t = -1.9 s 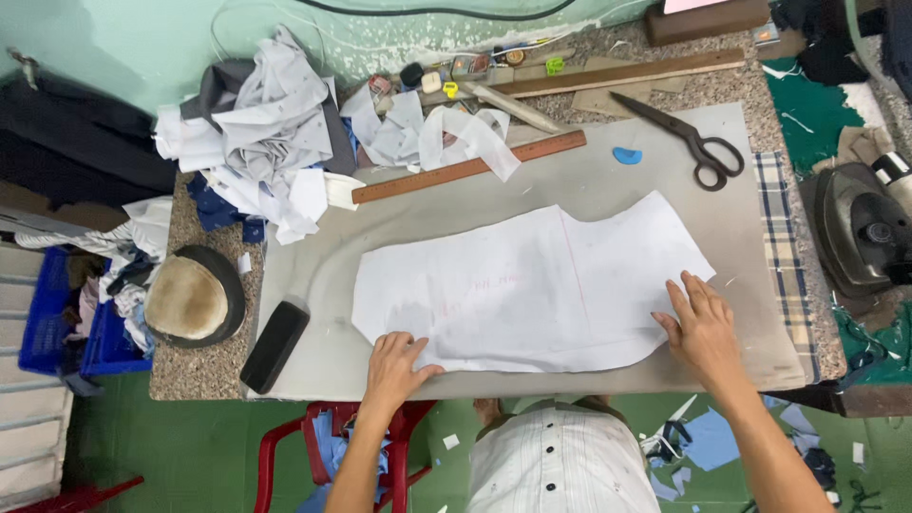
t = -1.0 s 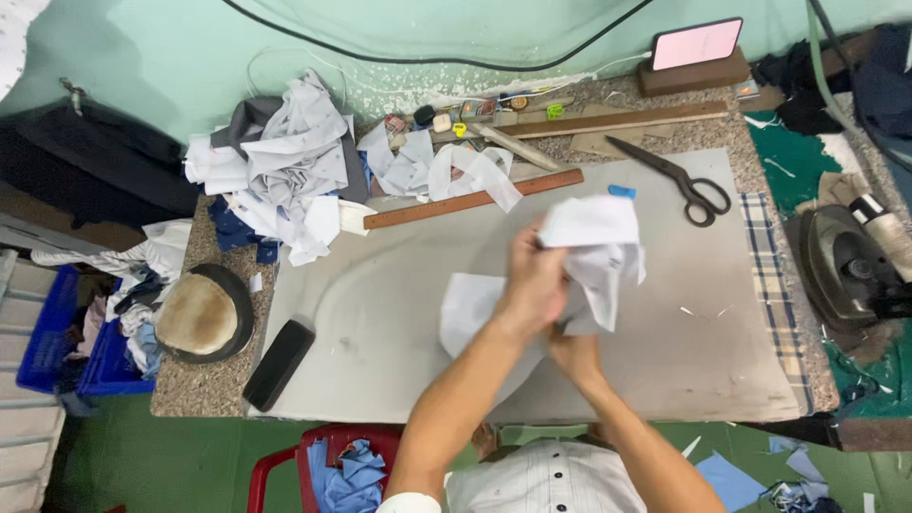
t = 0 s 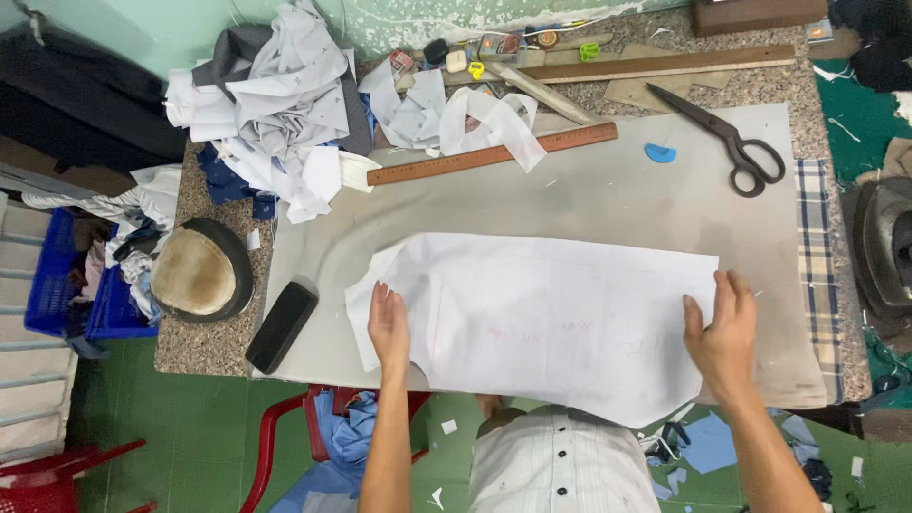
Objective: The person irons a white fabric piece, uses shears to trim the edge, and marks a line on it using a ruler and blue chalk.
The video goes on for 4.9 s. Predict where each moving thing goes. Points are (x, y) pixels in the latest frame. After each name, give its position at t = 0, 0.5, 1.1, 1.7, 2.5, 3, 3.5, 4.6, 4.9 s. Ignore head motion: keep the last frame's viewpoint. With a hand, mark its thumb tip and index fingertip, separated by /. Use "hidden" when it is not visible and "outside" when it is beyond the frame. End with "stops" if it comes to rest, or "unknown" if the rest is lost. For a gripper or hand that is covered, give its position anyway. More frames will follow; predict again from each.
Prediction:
white fabric shirt panel: (542, 319) (539, 315) (575, 320) (527, 328) (515, 332) stops
steam iron: (886, 247) (886, 247) (886, 247) hidden hidden hidden (637, 279) (521, 286) (726, 280)
left hand: (395, 298)/(377, 284) (428, 331)/(406, 312) (443, 358)/(416, 331) (405, 374)/(381, 347) (556, 366)/(528, 325) (721, 374)/(706, 323) (356, 306)/(329, 292) (437, 300)/(409, 268) (435, 303)/(413, 269)
right hand: (692, 298)/(719, 274) (716, 357)/(760, 338) (717, 384)/(747, 347) (648, 387)/(666, 348) unknown

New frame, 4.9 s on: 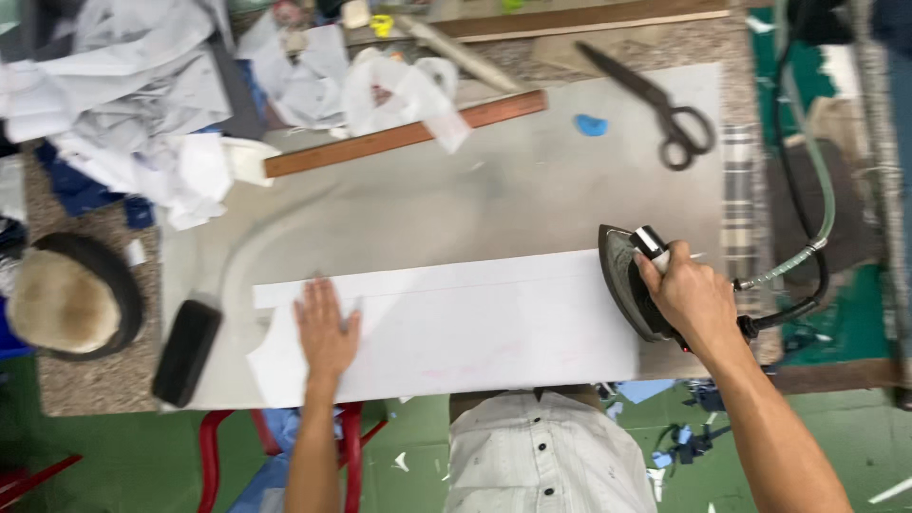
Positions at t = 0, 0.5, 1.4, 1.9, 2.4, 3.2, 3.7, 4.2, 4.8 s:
white fabric shirt panel: (463, 328) (463, 328) (458, 321) (465, 333) (454, 337) stops
steam iron: (644, 282) (806, 221) hidden hidden hidden hidden hidden (802, 217) (802, 217)
long white interfacing strip: (402, 94) (402, 94) (402, 94) (402, 94) (402, 94) (392, 100) (374, 295) (417, 323) (414, 326)
left hand: (357, 314)/(327, 281) (398, 349)/(363, 323) (326, 403)/(298, 377) (331, 413)/(304, 385) (314, 410)/(287, 382) (374, 313)/(352, 296) (372, 281)/(386, 267) (204, 318)/(215, 330) (185, 344)/(197, 345)
right hand: (638, 264)/(672, 267) (834, 172)/(840, 198) (564, 402)/(580, 355) (583, 402)/(599, 355) (577, 396)/(589, 352) (442, 132)/(454, 121) (526, 378)/(517, 373) (595, 304)/(590, 301) (586, 286)/(588, 295)

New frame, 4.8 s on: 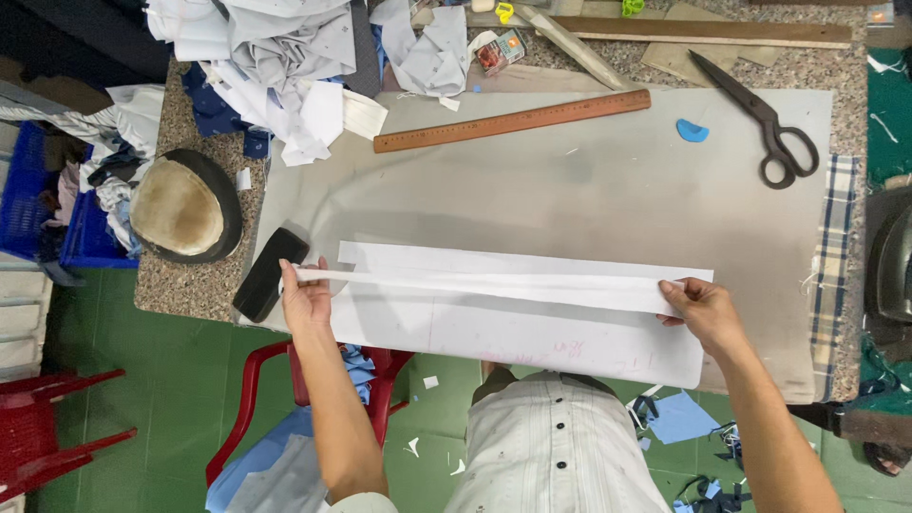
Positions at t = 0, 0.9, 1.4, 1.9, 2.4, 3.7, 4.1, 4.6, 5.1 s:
steam iron: (893, 264) (893, 264) (893, 264) outside (802, 267) (808, 256) (806, 227) stops
left hand: (285, 259)/(293, 263) (446, 296)/(428, 267) (532, 335)/(523, 294) (639, 302)/(627, 273) (677, 325)/(657, 278) (569, 367)/(582, 339) (656, 308)/(633, 271) stops
right hand: (663, 283)/(662, 294) (633, 292)/(656, 269) outside outside (822, 261)/(855, 231) (806, 239)/(841, 236) (847, 274)/(868, 222) (843, 269)/(868, 233) (837, 284)/(860, 222)

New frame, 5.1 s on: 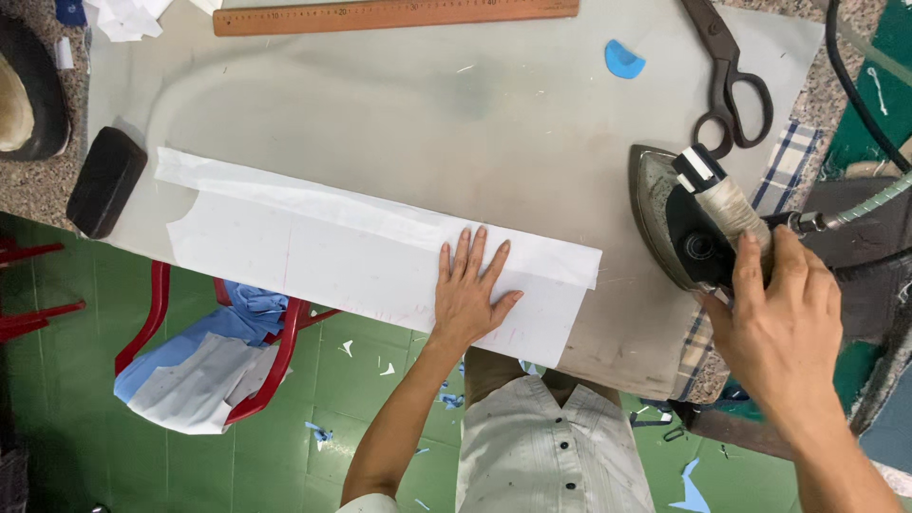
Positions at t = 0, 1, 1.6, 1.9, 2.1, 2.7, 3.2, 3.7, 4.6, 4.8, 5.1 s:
steam iron: (695, 221) (604, 268) (567, 254) (560, 254) (536, 252) (446, 234) (457, 244) (417, 222) (385, 209) (368, 202) (314, 192)
left hand: (521, 290)/(507, 241) (520, 286)/(504, 237) (429, 251)/(405, 208) (416, 246)/(391, 204) (414, 244)/(390, 203) (240, 193)/(208, 168) (323, 235)/(305, 196) (315, 225)/(300, 188) (246, 209)/(221, 172) stops
right hand: (708, 298)/(751, 232) (588, 302)/(611, 249) (548, 285)/(568, 237) (546, 285)/(562, 238) (518, 282)/(535, 234) (431, 257)/(435, 218) (480, 277)/(461, 224) (391, 242)/(419, 205) (359, 231)/(386, 189) (343, 229)/(368, 184) (292, 212)/(316, 178)

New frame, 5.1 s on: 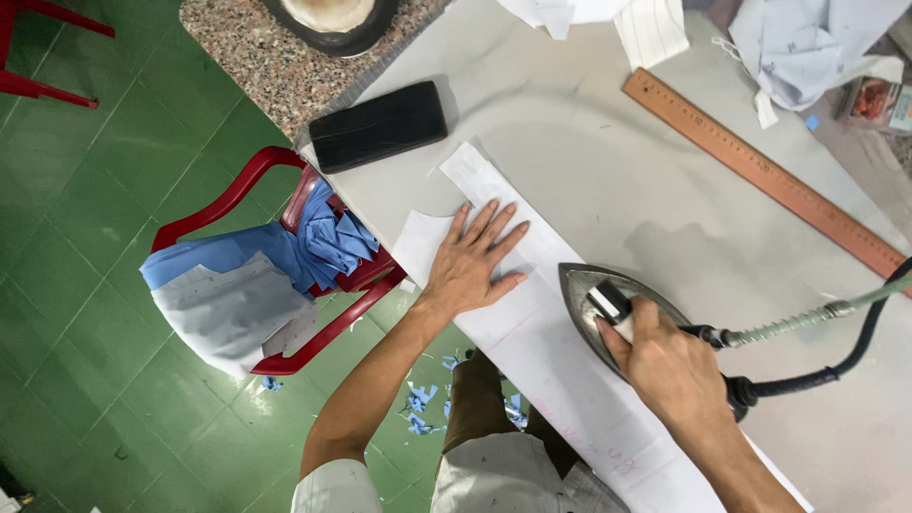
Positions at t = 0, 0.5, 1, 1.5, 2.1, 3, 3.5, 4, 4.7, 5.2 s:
steam iron: (627, 321) (591, 286) (586, 284) (509, 207) (534, 241) (521, 223) (515, 216) (517, 215) (511, 213) (502, 205)
black rectangular block: (378, 127) (378, 127) (378, 127) (378, 127) (430, 258) (633, 338) (605, 343) (566, 355) (630, 329) (614, 344)
left hand: (526, 274)/(527, 223) (486, 217)/(476, 177) (494, 227)/(498, 184) (431, 149)/(410, 97) (445, 292)/(421, 246) (656, 370)/(677, 322) (616, 408)/(616, 397) (571, 448)/(563, 442) (657, 414)/(678, 354) (641, 356)/(665, 355)
right hand: (602, 331)/(640, 312) (566, 283)/(600, 263) (557, 293)/(601, 274) (491, 196)/(534, 186) (509, 220)/(550, 209) (496, 199)/(540, 173) (488, 192)/(533, 169) (496, 186)/(543, 176) (490, 186)/(536, 178) (478, 175)/(523, 162)

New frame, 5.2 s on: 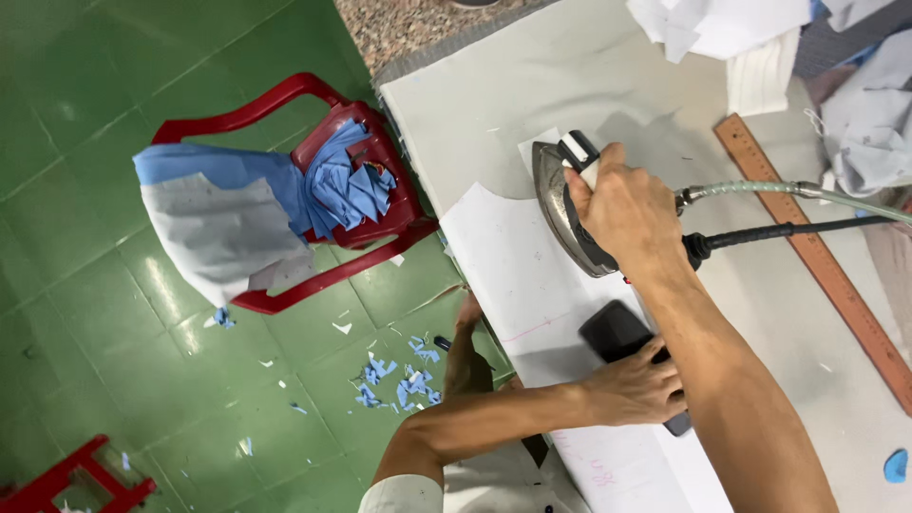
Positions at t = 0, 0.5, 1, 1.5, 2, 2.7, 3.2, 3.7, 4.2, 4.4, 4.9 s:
steam iron: (581, 207) (618, 247) (731, 488) outside (736, 501) outside outside outside outside outside outside
black rectangular block: (638, 366) (455, 209) (619, 315) (671, 407) (617, 264) (665, 392) (707, 468) (702, 467) (654, 411) (619, 335) (700, 499)
left hand: (664, 384)/(689, 389) (461, 207)/(442, 190) (626, 360)/(671, 350) (664, 450)/(720, 445) (600, 306)/(659, 297) (647, 424)/(684, 432) (688, 504)/(723, 505) (678, 503)/(723, 503) (639, 437)/(687, 445) (606, 369)/(662, 362) outside
right hand: (570, 171)/(616, 171) (598, 219)/(632, 226) (703, 471)/(720, 473) outside (715, 483)/(732, 482) (768, 508)/outside outside outside outside outside outside

